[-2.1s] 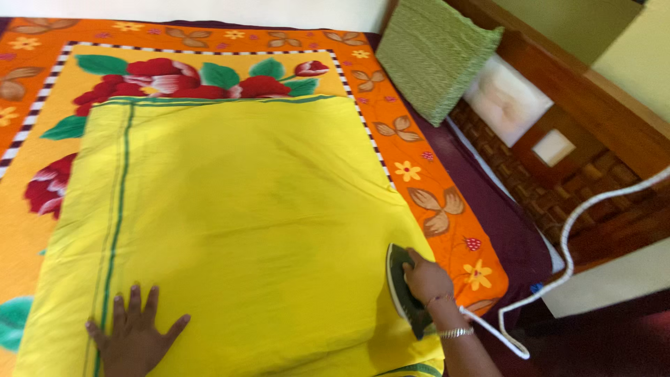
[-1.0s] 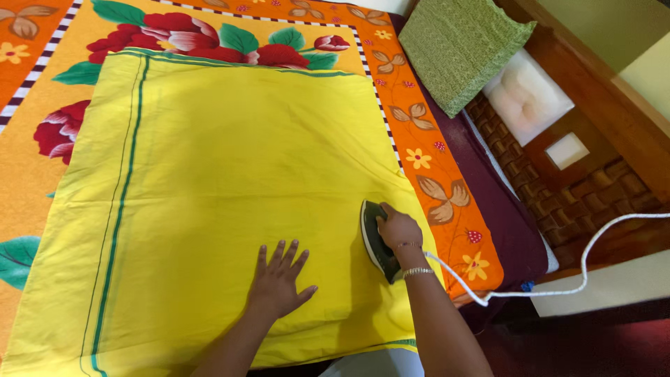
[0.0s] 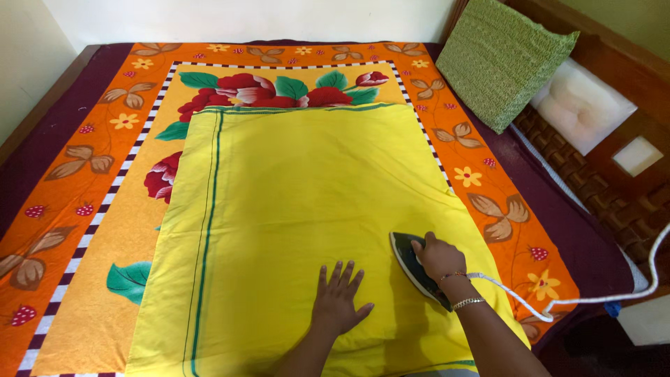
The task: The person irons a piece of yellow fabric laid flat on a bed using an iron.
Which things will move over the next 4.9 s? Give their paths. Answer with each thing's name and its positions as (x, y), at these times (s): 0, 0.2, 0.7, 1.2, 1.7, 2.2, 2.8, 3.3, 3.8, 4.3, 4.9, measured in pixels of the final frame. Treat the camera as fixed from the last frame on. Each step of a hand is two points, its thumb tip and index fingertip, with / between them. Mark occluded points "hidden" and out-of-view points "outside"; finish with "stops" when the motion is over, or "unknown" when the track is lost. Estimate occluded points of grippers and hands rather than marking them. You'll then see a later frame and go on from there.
dark clothes iron with white cord: (421, 269) (421, 253) (421, 255) (420, 279) (408, 288) (437, 253) (415, 257) (394, 279) (423, 247) (344, 260) (422, 259)
left hand: (371, 304)/(360, 269) (372, 306)/(359, 270) (370, 306)/(352, 267) (348, 313)/(338, 273) (329, 316)/(319, 275) (328, 318)/(316, 276) (326, 315)/(314, 275) (313, 302)/(302, 274) (313, 302)/(302, 274) (310, 301)/(293, 272) (286, 295)/(252, 269)
right hand: (414, 242)/(429, 243) (417, 224)/(432, 228) (413, 228)/(427, 230) (407, 254)/(423, 257) (398, 272)/(417, 273) (427, 233)/(444, 234) (399, 242)/(415, 240) (381, 263)/(398, 261) (414, 219)/(435, 223) (329, 237)/(348, 238) (412, 230)/(431, 234)

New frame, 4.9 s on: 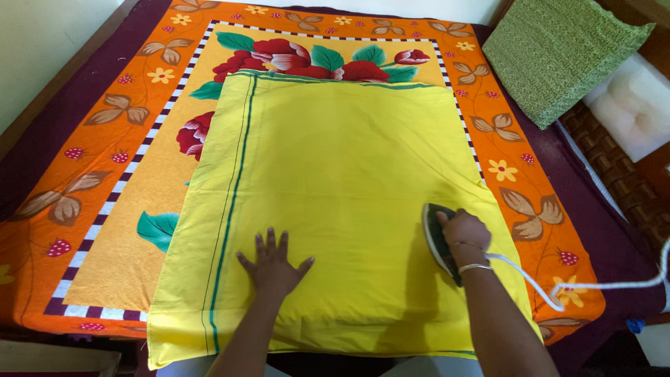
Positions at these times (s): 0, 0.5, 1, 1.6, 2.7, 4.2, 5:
dark clothes iron with white cord: (444, 243) (400, 240) (386, 264) (396, 280) (360, 278) (299, 244) (359, 238)
left hand: (310, 259)/(280, 232) (235, 244)/(202, 230) (236, 245)/(204, 230) (237, 246)/(209, 230) (255, 259)/(240, 236) (242, 265)/(226, 243) (240, 263)/(227, 243)
right hand: (439, 214)/(456, 220) (386, 228)/(404, 227) (375, 257)/(387, 248) (387, 281)/(397, 268) (347, 275)/(360, 264) (286, 238)/(301, 226) (346, 226)/(361, 222)

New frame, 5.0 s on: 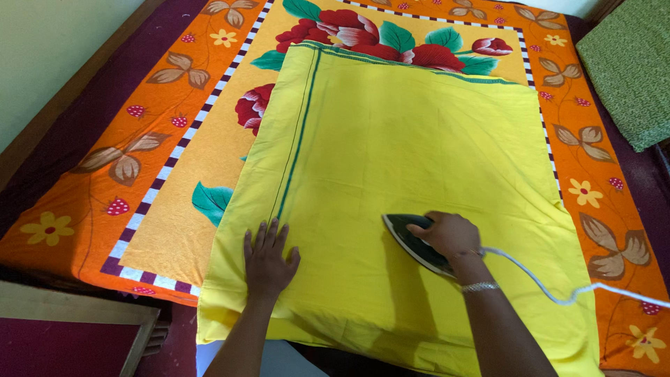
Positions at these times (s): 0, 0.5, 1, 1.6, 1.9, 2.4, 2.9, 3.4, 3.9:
dark clothes iron with white cord: (421, 243) (351, 223) (438, 237) (353, 211) (341, 210) (347, 246) (342, 213) (345, 254) (337, 290)
left hand: (294, 248)/(284, 225) (290, 250)/(280, 226) (291, 249)/(281, 227) (290, 250)/(279, 227) (288, 250)/(277, 227) (278, 249)/(271, 228) (276, 252)/(270, 227) (275, 251)/(274, 226) (262, 251)/(263, 228)
right hand: (409, 228)/(423, 226) (335, 212)/(352, 206) (426, 221)/(442, 224) (339, 201)/(356, 197) (326, 193)/(346, 194) (332, 240)/(348, 228) (327, 198)/(347, 198) (330, 246)/(347, 240) (324, 291)/(342, 276)

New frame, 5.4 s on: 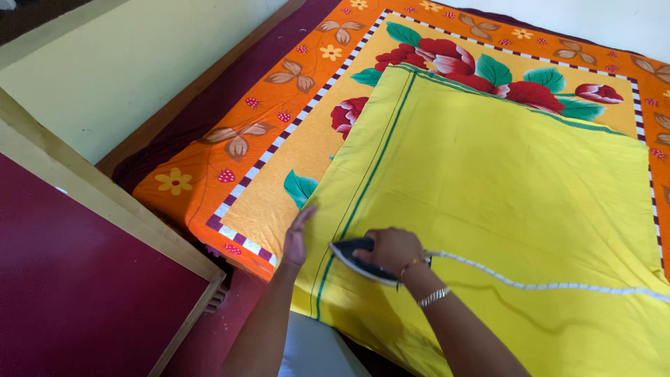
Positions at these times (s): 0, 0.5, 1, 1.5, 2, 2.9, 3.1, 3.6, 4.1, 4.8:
dark clothes iron with white cord: (370, 260) (367, 259) (373, 213) (366, 196) (382, 211) (355, 224) (350, 228) (344, 238) (339, 249) (338, 259)
left hand: (302, 225)/(312, 206) (262, 214)/(279, 203) (270, 213)/(284, 207) (272, 216)/(287, 209) (276, 216)/(287, 210) (287, 247)/(290, 234) (286, 251)/(293, 235) (284, 252)/(287, 232) (277, 258)/(287, 232) (278, 264)/(289, 233)
right hand: (355, 256)/(370, 249) (352, 251)/(368, 245) (359, 201)/(377, 198) (352, 181)/(371, 181) (366, 195)/(382, 193) (339, 217)/(355, 208) (333, 221)/(351, 212) (330, 234)/(346, 223) (325, 246)/(342, 235) (320, 258)/(338, 247)

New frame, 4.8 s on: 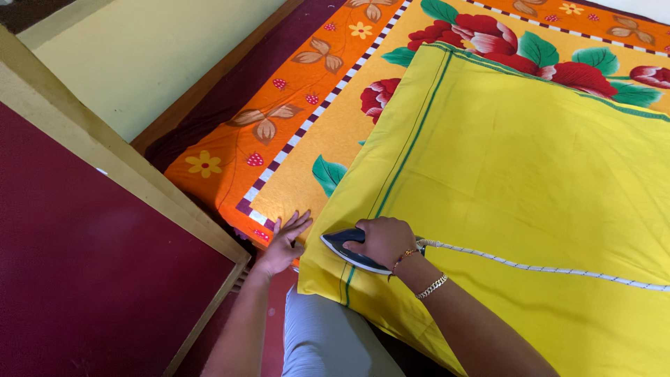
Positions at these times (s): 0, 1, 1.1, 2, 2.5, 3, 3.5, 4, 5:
dark clothes iron with white cord: (362, 249) (474, 294) (491, 299) outside outside outside outside outside (659, 321)
left hand: (301, 251)/(312, 221) (323, 228)/(309, 207) (373, 234)/(353, 202) (474, 272)/(464, 234) (468, 275)/(462, 237) (481, 272)/(476, 233) (487, 271)/(482, 231) (472, 273)/(466, 234) (474, 272)/(467, 235)
right hand: (345, 248)/(363, 236) (463, 287)/(480, 281) (480, 291)/(498, 286) outside outside outside outside outside (669, 282)/outside

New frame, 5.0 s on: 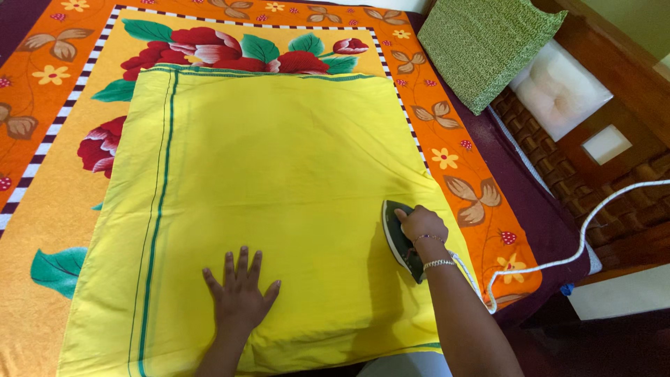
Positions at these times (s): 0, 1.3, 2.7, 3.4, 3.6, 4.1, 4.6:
dark clothes iron with white cord: (404, 240) (406, 246) (248, 234) (190, 234) (209, 239) (326, 234) (430, 241)
left hand: (277, 284)/(255, 253) (274, 286)/(252, 253) (190, 286)/(167, 271) (178, 288)/(160, 276) (185, 287)/(156, 266) (198, 287)/(167, 262) (196, 290)/(165, 263)
right hand: (396, 211)/(414, 217) (398, 218)/(416, 223) (231, 227)/(251, 217) (167, 230)/(194, 217) (190, 234)/(213, 222) (313, 225)/(330, 213) (417, 220)/(435, 223)

